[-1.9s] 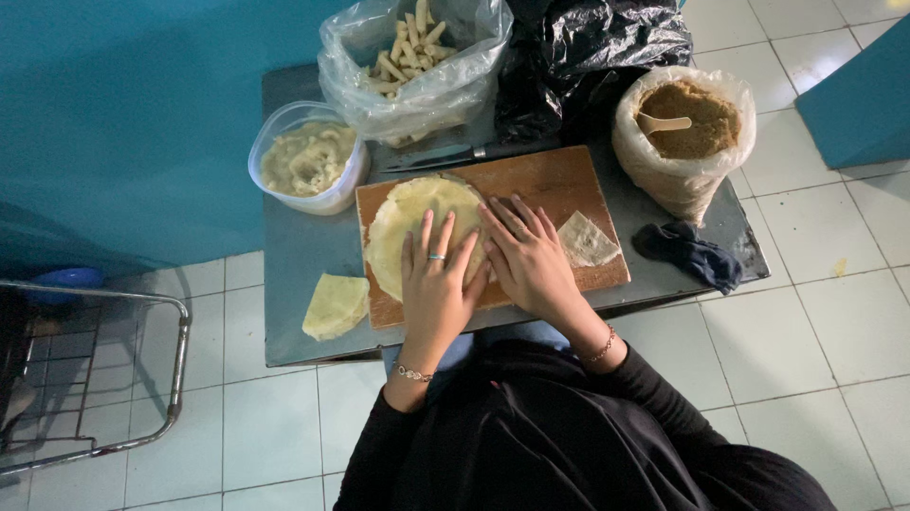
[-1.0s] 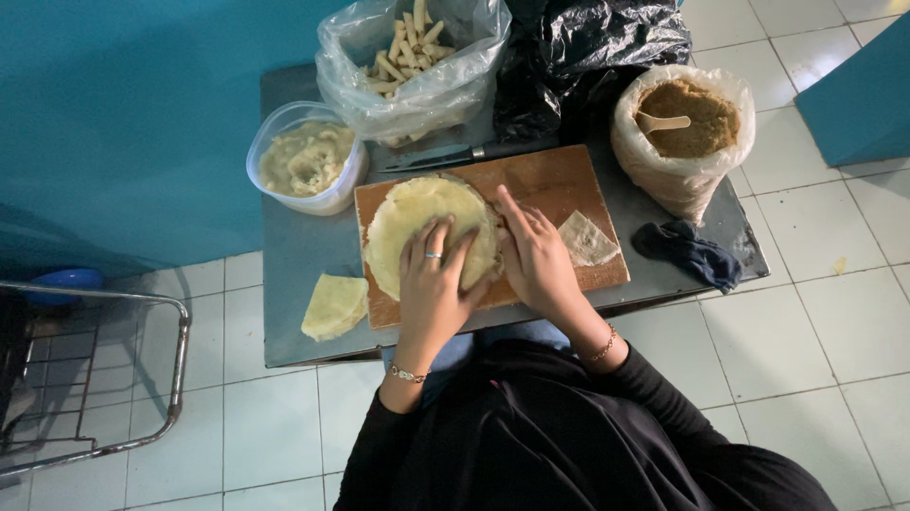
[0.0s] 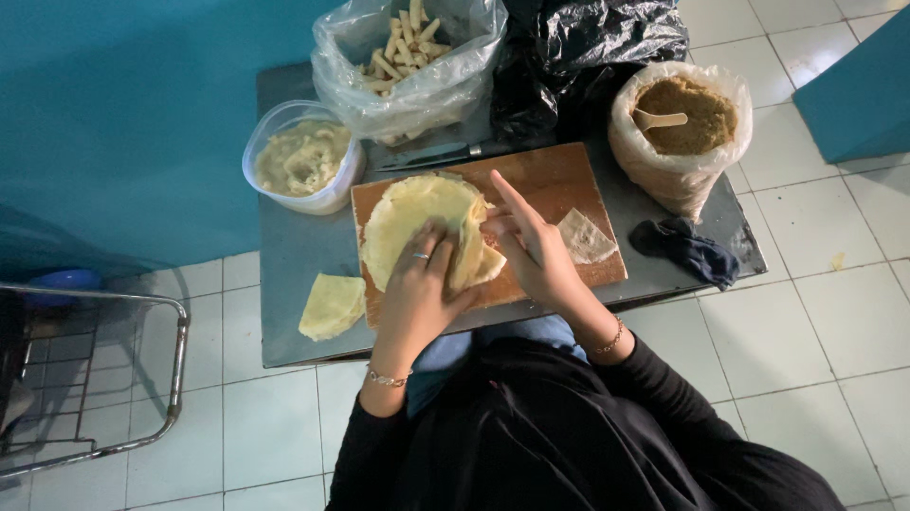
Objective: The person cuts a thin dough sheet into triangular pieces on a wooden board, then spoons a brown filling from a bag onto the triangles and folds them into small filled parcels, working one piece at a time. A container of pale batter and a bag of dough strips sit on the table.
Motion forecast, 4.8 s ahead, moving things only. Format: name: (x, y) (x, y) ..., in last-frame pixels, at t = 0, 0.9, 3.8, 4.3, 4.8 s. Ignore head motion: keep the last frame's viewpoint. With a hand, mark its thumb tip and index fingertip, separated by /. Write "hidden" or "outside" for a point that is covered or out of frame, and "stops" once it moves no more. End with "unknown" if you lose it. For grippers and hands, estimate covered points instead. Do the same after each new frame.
stack of round dough sheets: (424, 231) (422, 211) (615, 75) (583, 55) hidden
black plastic bag: (583, 60) (583, 60) hidden hidden (623, 55)
left hand: (474, 289)/(451, 237) (407, 249)/(404, 232) unknown
right hand: (501, 235)/(496, 174) (490, 281)/(481, 267) (636, 68)/(646, 53) outside outside

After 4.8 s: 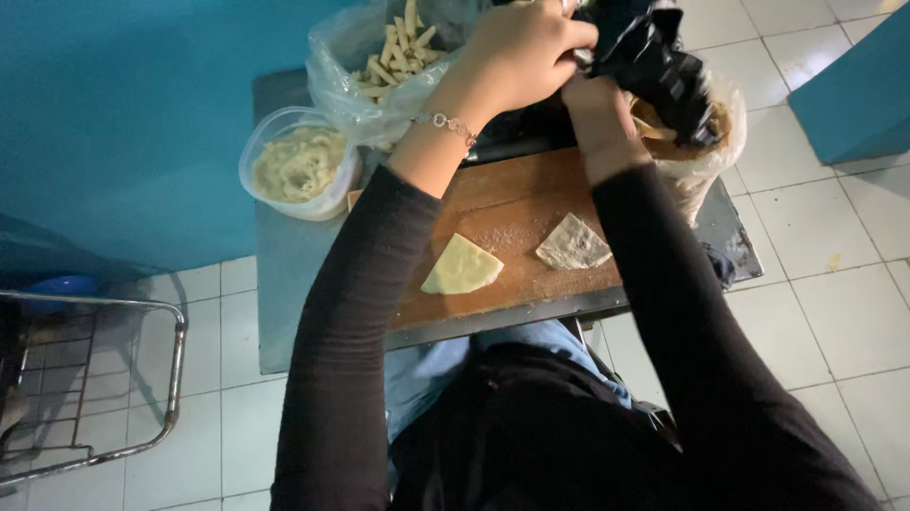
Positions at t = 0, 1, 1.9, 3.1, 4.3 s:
black plastic bag: (619, 60) (581, 42) (587, 51) (579, 64) (579, 64)
yellow dough triangle stack: (461, 267) (461, 267) (461, 267) (446, 270) (463, 247)
left hand: (574, 55)/(582, 44) (573, 109)/(568, 79) (492, 55)/(486, 12) (424, 219)/(414, 215) (462, 283)/(450, 265)
right hand: outside (547, 101)/(541, 72) (551, 118)/(515, 111) (457, 309)/(449, 275) (468, 285)/(470, 258)

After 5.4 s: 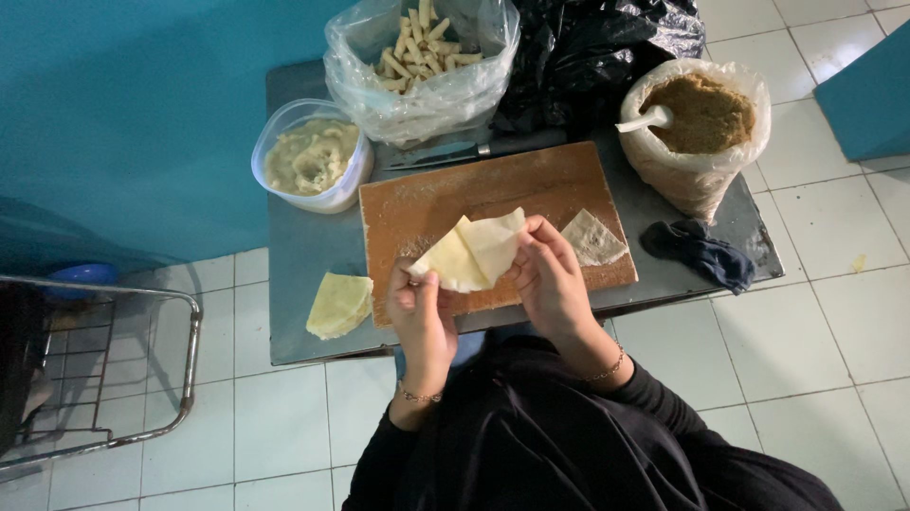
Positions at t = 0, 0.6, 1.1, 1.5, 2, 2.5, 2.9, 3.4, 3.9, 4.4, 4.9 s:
yellow dough triangle stack: (448, 261) (442, 257) (444, 257) (443, 258) (446, 257) (450, 258) (454, 257) (477, 260) (494, 265) stops
thin dough triangle: (495, 241) (577, 206) (523, 248) stops
left hand: (433, 274)/(427, 275) (414, 269)/(407, 274) (417, 269)/(411, 271) (419, 270)/(411, 274) (423, 271)/(419, 273) (429, 270)/(422, 275) (431, 270)/(427, 274) (469, 277)/(457, 288) (493, 294)/(489, 284) (493, 294)/(492, 284) (496, 294)/(495, 288)
right hand: (529, 238)/(520, 236) (578, 227)/(582, 215) (525, 277)/(523, 271) (577, 268)/(576, 251) (591, 271)/(594, 262) (590, 267)/(592, 259) (594, 277)/(596, 268) (523, 305)/(523, 277) (509, 290)/(511, 279) stops

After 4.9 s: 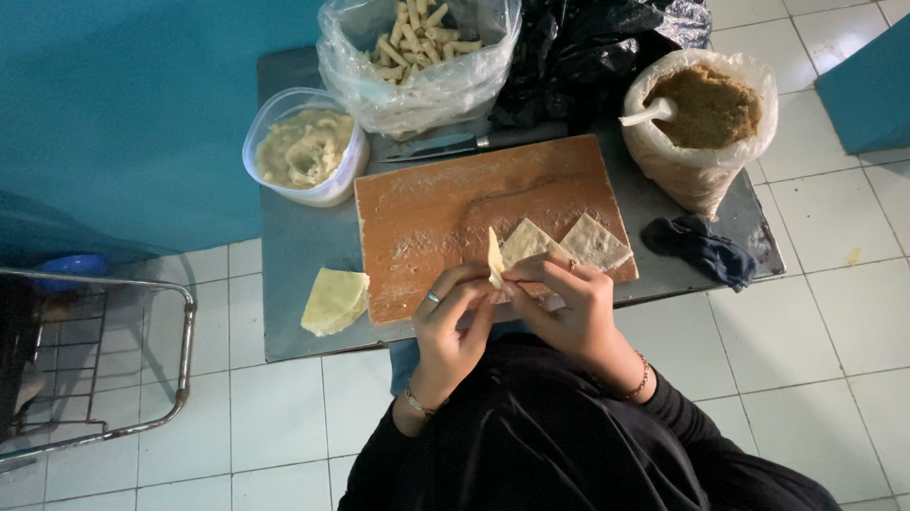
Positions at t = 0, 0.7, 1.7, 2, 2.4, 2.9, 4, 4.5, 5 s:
yellow dough triangle stack: (495, 260) (496, 265) (497, 265) (483, 267) (494, 261) (469, 273) (402, 263) (410, 259) (459, 257)
thin dough triangle: hidden hidden hidden hidden hidden (519, 270) (515, 241) (475, 266) (486, 274)
left hand: (493, 288)/(493, 282) (489, 292)/(481, 282) (490, 293)/(487, 283) (464, 281)/(468, 288) (487, 289)/(484, 284) (442, 281)/(440, 281) (366, 273)/(360, 270) (381, 271)/(377, 282) (466, 286)/(452, 277)
right hand: (514, 285)/(513, 272) (505, 288)/(506, 278) (507, 288)/(511, 279) (514, 281)/(513, 275) (499, 278)/(506, 271) (531, 260)/(539, 267) (504, 254)/(518, 225) (453, 275)/(459, 242) (469, 282)/(470, 261)

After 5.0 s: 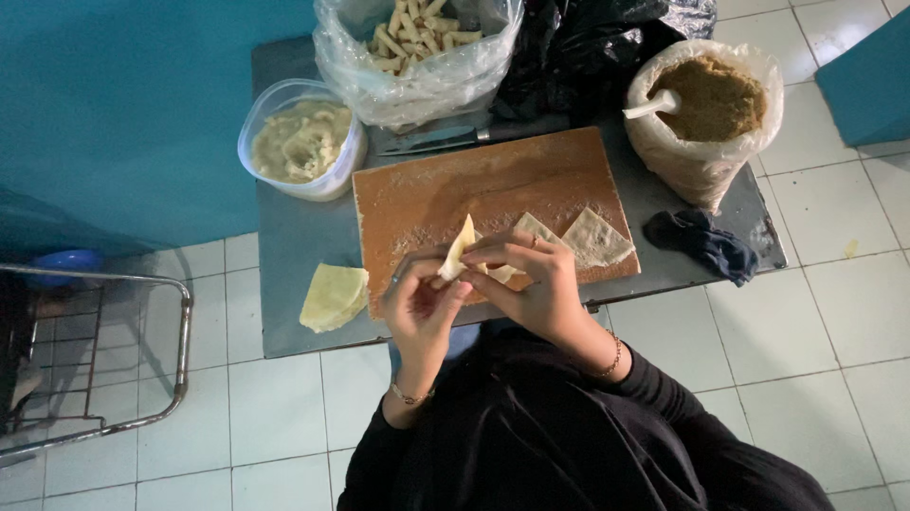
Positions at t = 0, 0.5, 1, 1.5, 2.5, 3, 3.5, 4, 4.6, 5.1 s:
yellow dough triangle stack: (458, 251) (459, 253) (443, 263) (443, 252) (474, 264) (450, 263) (440, 260) (463, 267) (424, 281) (427, 278)
thin dough triangle: hidden hidden (488, 236) (547, 247) (530, 269) (522, 280) (567, 263) (627, 239) (622, 239) (616, 240)
thin dough triangle: hidden hidden hidden hidden hidden (493, 260) (536, 245) (626, 221) (620, 221) (613, 223)
left hand: (466, 281)/(451, 271) (456, 277)/(446, 273) (423, 274)/(406, 269) (416, 263)/(413, 260) (457, 273)/(459, 277) (411, 267)/(417, 268) (384, 260)/(390, 251) (432, 268)/(433, 263) (378, 292)/(372, 293) (415, 271)/(406, 265)
right hand: (468, 276)/(469, 255) (486, 249)/(485, 243) (521, 222)/(511, 223) (562, 213)/(554, 219) (491, 256)/(497, 249) (518, 245)/(520, 250) (588, 220)/(580, 227) (658, 201)/(652, 205) (645, 204)/(643, 208) (642, 206)/(641, 212)

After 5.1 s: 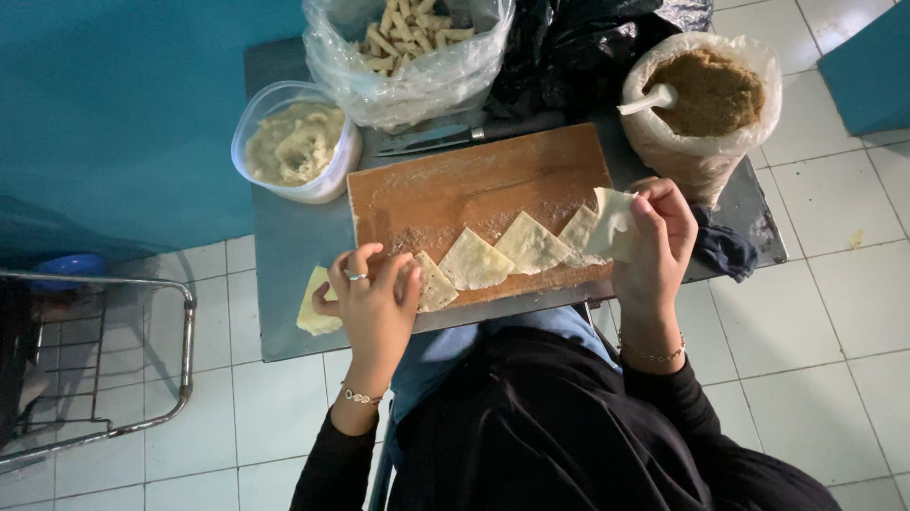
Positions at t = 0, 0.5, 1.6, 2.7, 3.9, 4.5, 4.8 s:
thin dough triangle: (616, 236) (646, 199) (610, 168) hidden (491, 255) (485, 264) (470, 271)
thin dough triangle: (613, 219) (628, 188) (549, 178) (546, 178) (562, 171) stops
left hand: (414, 270)/(405, 265) (411, 267)/(404, 268) (431, 256)/(423, 243) (437, 258)/(429, 240) (477, 267)/(478, 255) (471, 273)/(470, 269) (434, 267)/(440, 258)
right hand: (641, 202)/(640, 207) (664, 173)/(661, 170) (586, 175)/(588, 161) (573, 177)/(584, 176) (505, 264)/(510, 236) (496, 290)/(498, 258) (490, 309)/(491, 267)

